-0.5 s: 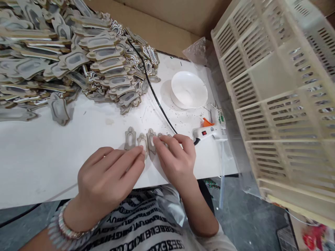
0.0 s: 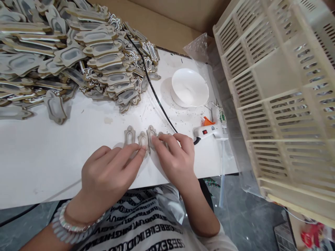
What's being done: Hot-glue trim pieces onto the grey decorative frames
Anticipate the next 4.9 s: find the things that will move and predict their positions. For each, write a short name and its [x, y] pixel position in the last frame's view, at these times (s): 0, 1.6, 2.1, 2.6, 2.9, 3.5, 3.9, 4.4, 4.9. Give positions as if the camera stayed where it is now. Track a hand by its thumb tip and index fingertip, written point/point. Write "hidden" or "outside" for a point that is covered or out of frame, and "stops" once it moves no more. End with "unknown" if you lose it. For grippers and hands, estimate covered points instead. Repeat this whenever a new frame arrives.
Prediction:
right hand: [157, 141]/[153, 138] [160, 188]/[153, 183] [160, 190]/[154, 190] [185, 159]/[178, 158] [184, 148]/[174, 149] [178, 154]/[169, 150] [178, 153]/[169, 150] [183, 153]/[171, 148] [206, 159]/[206, 154]

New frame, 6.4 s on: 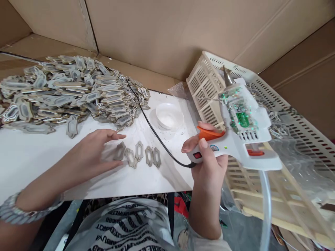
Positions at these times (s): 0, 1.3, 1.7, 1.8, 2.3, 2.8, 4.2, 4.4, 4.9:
white hot glue gun with orange trigger: [238, 138] [182, 116] [176, 130] [173, 132] [165, 140] [164, 139] [167, 140] [160, 144] [159, 143]
grey decorative frame: [120, 151] [150, 126] [130, 109] [128, 107] [127, 111] [126, 110] [119, 102] [118, 101] [121, 102]
left hand: [125, 158]/[121, 139] [152, 129]/[149, 126] [133, 109]/[130, 107] [131, 106]/[128, 108] [129, 109]/[130, 109] [130, 110]/[129, 111] [122, 102]/[120, 102] [120, 101]/[118, 101] [124, 105]/[124, 101]
right hand: [200, 138]/[194, 125] [153, 125]/[155, 129] [163, 128]/[162, 131] [163, 130]/[160, 131] [159, 134]/[154, 134] [159, 134]/[154, 134] [161, 135]/[156, 135] [156, 139]/[152, 139] [158, 139]/[151, 140]

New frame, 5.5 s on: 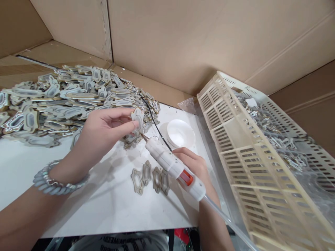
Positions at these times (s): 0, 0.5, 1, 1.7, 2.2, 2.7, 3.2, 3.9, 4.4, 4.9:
white hot glue gun with orange trigger: [173, 166] [176, 150] [179, 144] [184, 142] [184, 142] [185, 142] [169, 161] stops
grey decorative frame: [137, 121] [123, 106] [118, 90] hidden hidden hidden hidden hidden hidden hidden
grey decorative frame with beige edge: [137, 181] [137, 181] [137, 181] [137, 181] [136, 181] [138, 157] [135, 130] stops
left hand: [140, 123]/[139, 119] [127, 108]/[121, 97] [119, 88]/[117, 85] [127, 143]/[133, 142] [128, 180]/[137, 177] [140, 161]/[144, 159] [129, 137]/[130, 139] [129, 137]/[128, 136] stops
right hand: [175, 164]/[167, 167] [180, 153]/[174, 154] [183, 150]/[178, 150] [185, 148]/[181, 148] [184, 148]/[180, 148] [182, 147]/[180, 149] [170, 163]/[165, 163] [168, 163]/[163, 163] [170, 162]/[163, 163] [171, 160]/[166, 162]

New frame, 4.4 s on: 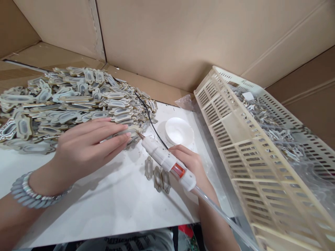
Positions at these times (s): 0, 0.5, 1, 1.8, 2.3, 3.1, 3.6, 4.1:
white hot glue gun with orange trigger: [166, 161] [168, 159] [179, 151] [199, 146] [173, 167] [171, 166] stops
grey decorative frame with beige edge: [130, 133] [130, 133] [151, 161] [148, 170] [119, 128] [120, 133] stops
left hand: [126, 140]/[126, 140] [125, 139]/[124, 140] [149, 164]/[145, 156] [147, 169]/[156, 152] [131, 136]/[121, 122] [131, 141]/[123, 128] stops
right hand: [169, 161]/[163, 163] [171, 159]/[165, 161] [154, 166]/[161, 162] [169, 160]/[166, 156] [160, 171]/[164, 172] stops

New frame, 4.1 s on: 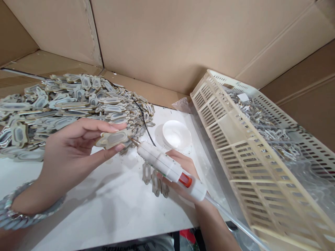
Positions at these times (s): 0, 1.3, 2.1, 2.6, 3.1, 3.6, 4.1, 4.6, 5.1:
white hot glue gun with orange trigger: [169, 169] [194, 155] [179, 181] [175, 180] [175, 179] [176, 179] [177, 174] [199, 147] [197, 147]
grey decorative frame with beige edge: [115, 138] [126, 152] [120, 145] [118, 147] [117, 146] [117, 146] [117, 144] [103, 111] [100, 99]
left hand: [125, 145]/[115, 134] [126, 156]/[128, 157] [119, 153]/[120, 152] [118, 154]/[122, 153] [117, 153]/[119, 154] [118, 154]/[127, 153] [118, 154]/[120, 154] [113, 113]/[101, 108] [114, 100]/[110, 93]
right hand: [158, 173]/[161, 176] [170, 157]/[176, 165] [166, 175]/[163, 180] [162, 177]/[160, 179] [163, 177]/[160, 179] [165, 176]/[162, 179] [164, 172]/[166, 179] [176, 151]/[180, 157] [177, 151]/[178, 156]

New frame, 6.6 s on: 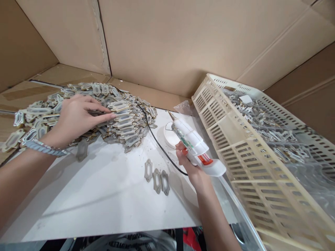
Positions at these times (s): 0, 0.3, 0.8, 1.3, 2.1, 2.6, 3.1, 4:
white hot glue gun with orange trigger: [194, 145] [194, 144] [196, 143] [196, 142] [182, 156] [166, 167] [165, 166] [164, 165]
grey decorative frame: [148, 170] [148, 170] [148, 170] [148, 170] [130, 140] [123, 135] [123, 137] [123, 138]
left hand: [115, 110]/[108, 114] [120, 106]/[107, 110] [118, 109]/[111, 108] [140, 170]/[159, 160] [125, 141]/[128, 142] [120, 139]/[123, 139] [120, 140]/[123, 140] [120, 141]/[121, 142]
right hand: [176, 149]/[177, 153] [176, 149]/[178, 153] [177, 149]/[180, 156] [177, 148]/[180, 151] [167, 158]/[169, 162] [164, 167]/[158, 169] [162, 166]/[158, 169] [161, 166]/[159, 171]

